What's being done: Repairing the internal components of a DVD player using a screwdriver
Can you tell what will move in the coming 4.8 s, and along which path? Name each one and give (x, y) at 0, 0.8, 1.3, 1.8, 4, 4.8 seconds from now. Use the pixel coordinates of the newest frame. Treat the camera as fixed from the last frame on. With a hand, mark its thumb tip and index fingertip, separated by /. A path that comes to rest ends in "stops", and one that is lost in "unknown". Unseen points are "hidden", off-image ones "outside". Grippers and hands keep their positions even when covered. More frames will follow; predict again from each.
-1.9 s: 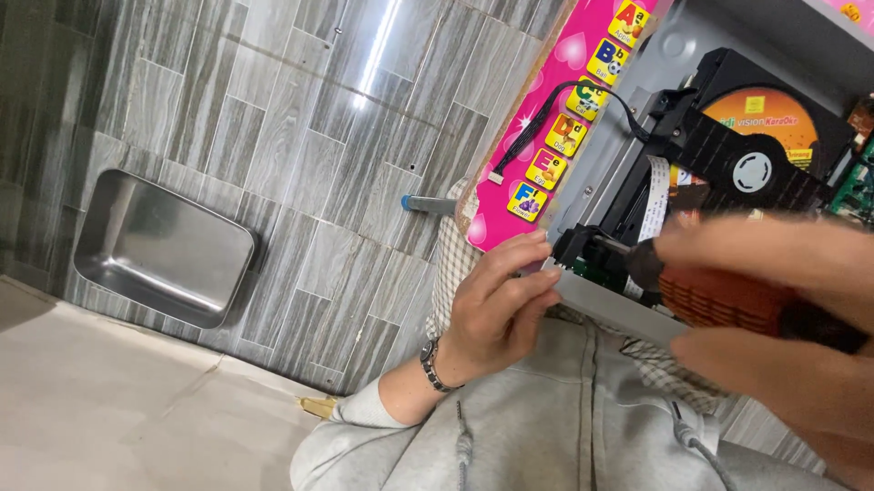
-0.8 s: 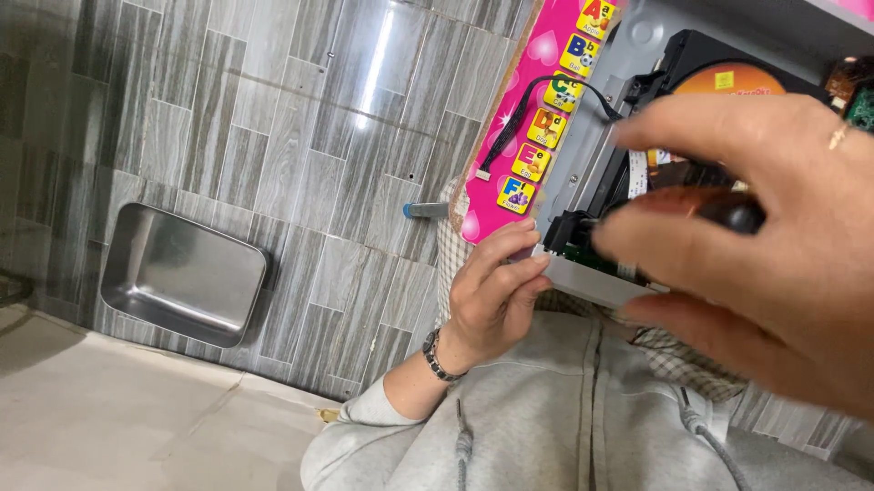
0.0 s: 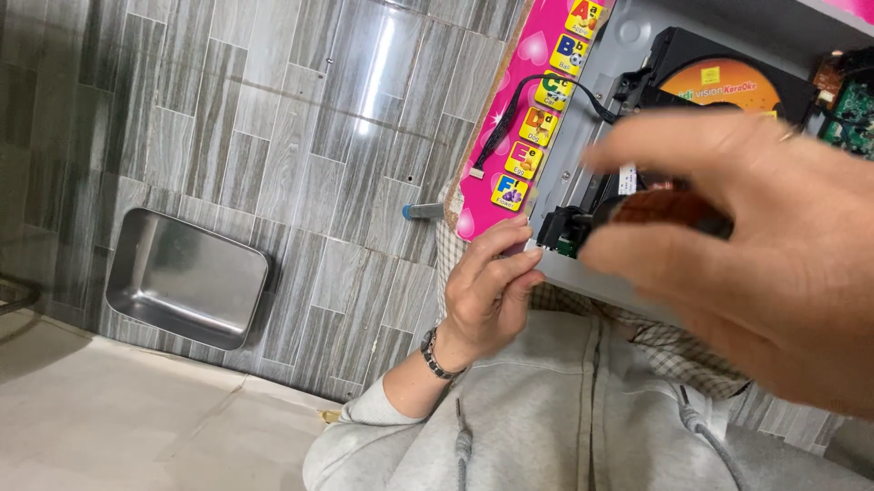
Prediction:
screwdriver with orange and black handle: (631, 211) (608, 226) (594, 235) (601, 217) (695, 203) (615, 245)
left hand: (545, 267)/(537, 254) (536, 264)/(534, 243) (615, 262)/(613, 172) (624, 260)/(621, 173) (660, 256)/(767, 188) (501, 230)/(536, 177)
right hand: (661, 291)/(609, 242) (611, 310)/(605, 223) (609, 316)/(591, 212) (640, 255)/(642, 221) (713, 325)/(736, 152) (679, 298)/(651, 252)

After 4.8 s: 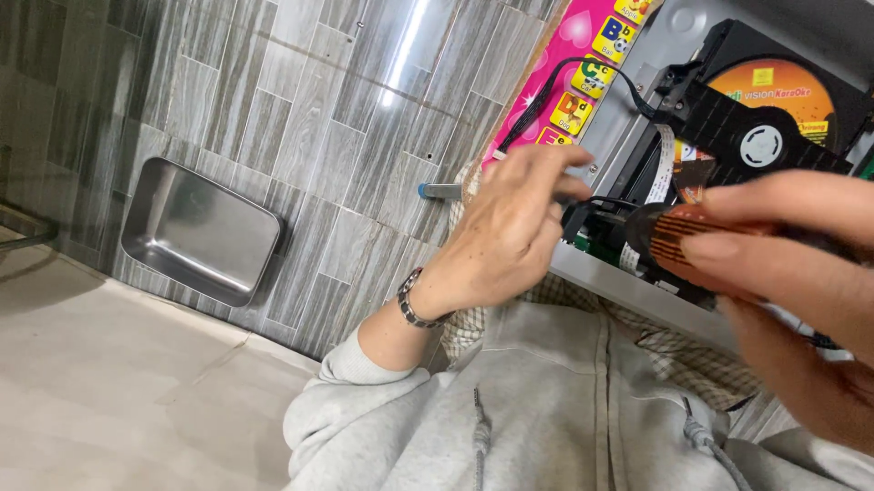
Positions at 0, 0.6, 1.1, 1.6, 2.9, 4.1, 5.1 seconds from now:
screwdriver with orange and black handle: (665, 237) (642, 237) (642, 264) (663, 189) (744, 233) (737, 198) (729, 258)
left hand: (540, 212)/(586, 159) (559, 193)/(614, 151) (553, 181)/(611, 162) (557, 181)/(611, 159) (581, 277)/(558, 214) (577, 270)/(556, 215) (594, 275)/(630, 189)
right hand: (728, 301)/(707, 248) (661, 306)/(640, 269) (660, 328)/(631, 311) (656, 293)/(649, 213) (790, 299)/(821, 187) (757, 237)/(750, 189) (672, 310)/(744, 313)

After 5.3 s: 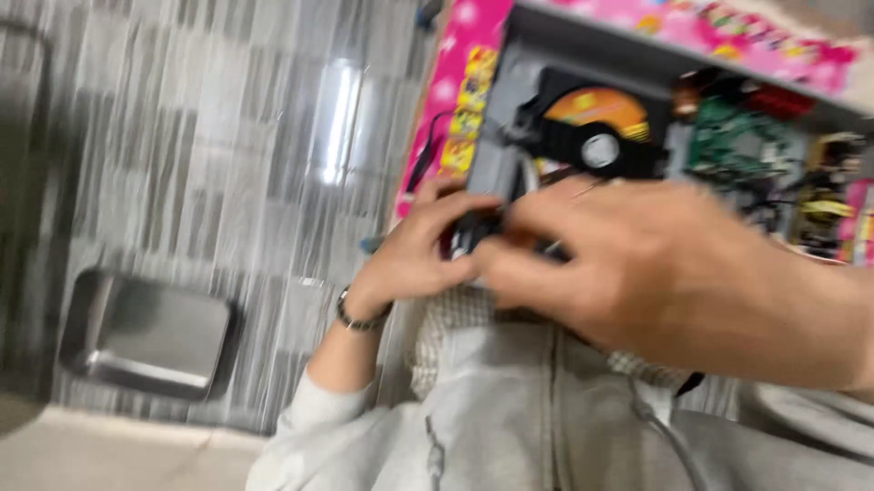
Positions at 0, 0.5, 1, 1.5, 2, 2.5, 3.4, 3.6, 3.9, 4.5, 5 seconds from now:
screwdriver with orange and black handle: (512, 235) (511, 256) (514, 225) (533, 227) (526, 238) (530, 236) (530, 220) (495, 220) (499, 205) (503, 223) (502, 209)
left hand: (468, 266)/(494, 203) (475, 273)/(491, 219) (475, 290)/(458, 219) (489, 300)/(453, 243) (490, 299)/(455, 243) (488, 297)/(455, 240) (454, 278)/(434, 229) (502, 255)/(474, 193) (503, 229)/(490, 179) (490, 235)/(504, 191) (501, 247)/(511, 171)
right hand: (525, 278)/(519, 272) (523, 306)/(502, 265) (542, 271)/(516, 255) (534, 283)/(546, 218) (555, 292)/(536, 247) (557, 288)/(532, 231) (555, 281)/(541, 208) (501, 257)/(496, 197) (513, 232)/(489, 177) (529, 236)/(478, 190) (521, 272)/(514, 153)

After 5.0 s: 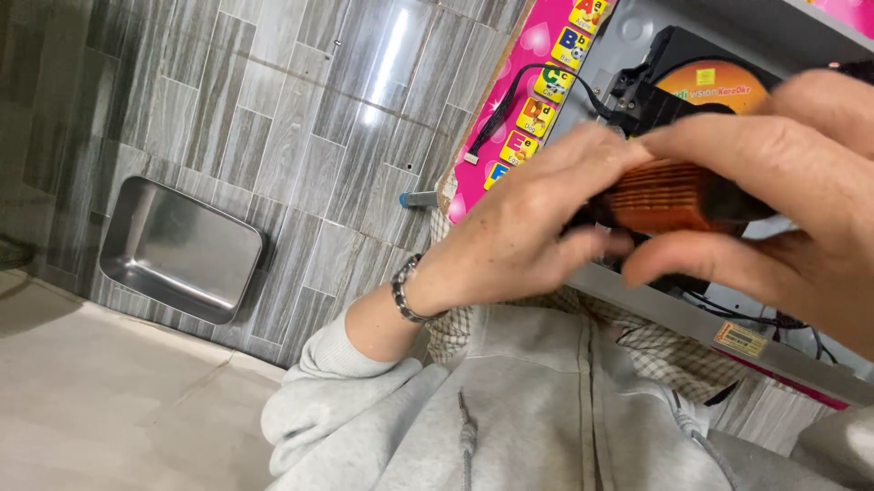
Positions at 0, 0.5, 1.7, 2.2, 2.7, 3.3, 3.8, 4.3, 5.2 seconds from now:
screwdriver with orange and black handle: (628, 199) (613, 237) (611, 247) (647, 233) (639, 228) (640, 228) (637, 229) (615, 234) (586, 217)
left hand: (610, 243)/(659, 155) (574, 247)/(647, 197) (575, 248)/(628, 209) (496, 210)/(536, 175) (502, 214)/(557, 207) (508, 210)/(555, 210) (503, 214)/(554, 211) stops
right hand: (634, 278)/(664, 133) (663, 268)/(621, 231) (631, 296)/(592, 209) (666, 313)/(688, 196) (670, 309)/(689, 190) (679, 300)/(700, 188) (655, 303)/(700, 168) (622, 289)/(632, 230) (598, 294)/(575, 234)

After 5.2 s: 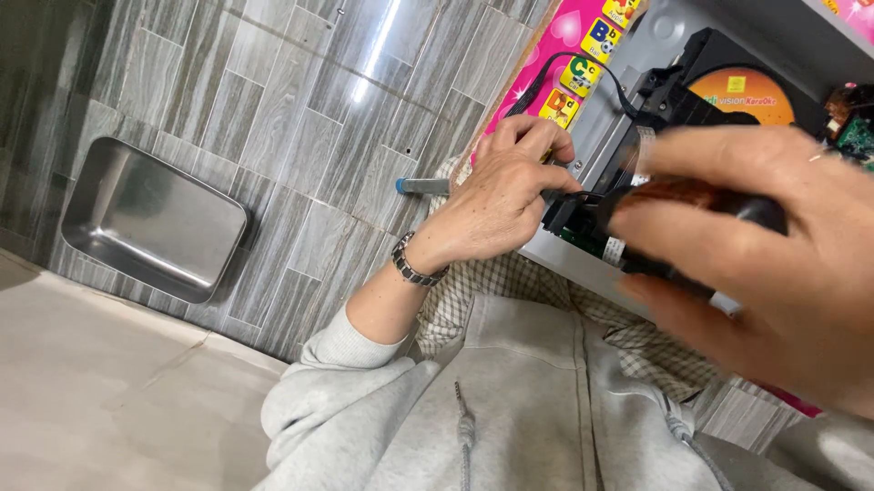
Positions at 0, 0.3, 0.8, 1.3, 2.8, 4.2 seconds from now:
screwdriver with orange and black handle: (631, 205) (624, 208) (635, 211) (642, 208) (657, 231) (635, 226)
right hand: (633, 285)/(621, 222) (648, 288)/(633, 216) (630, 301)/(637, 220) (634, 263)/(669, 198) (632, 307)/(667, 245) (640, 295)/(649, 257)

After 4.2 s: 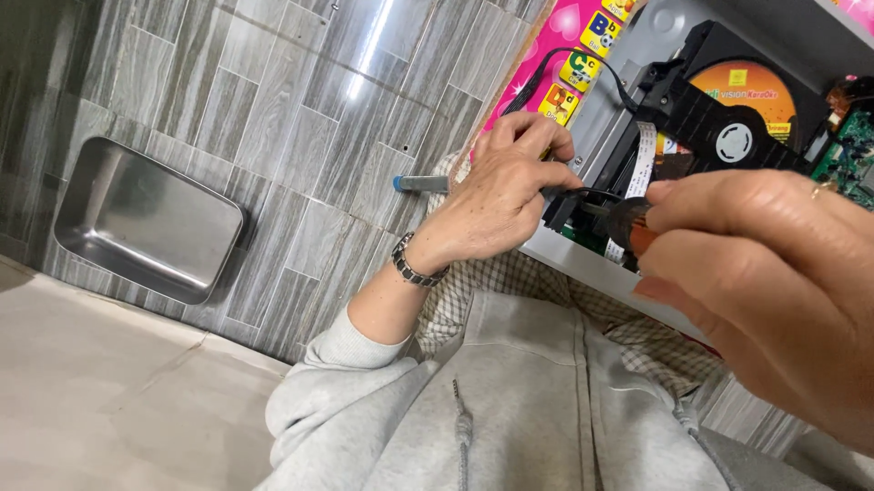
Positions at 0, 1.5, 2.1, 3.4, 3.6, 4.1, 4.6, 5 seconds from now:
screwdriver with orange and black handle: (635, 226) hidden (841, 448) outside outside outside outside outside
left hand: (525, 201)/(572, 194) (511, 187)/(527, 228) (689, 173)/(753, 164) outside outside outside outside outside

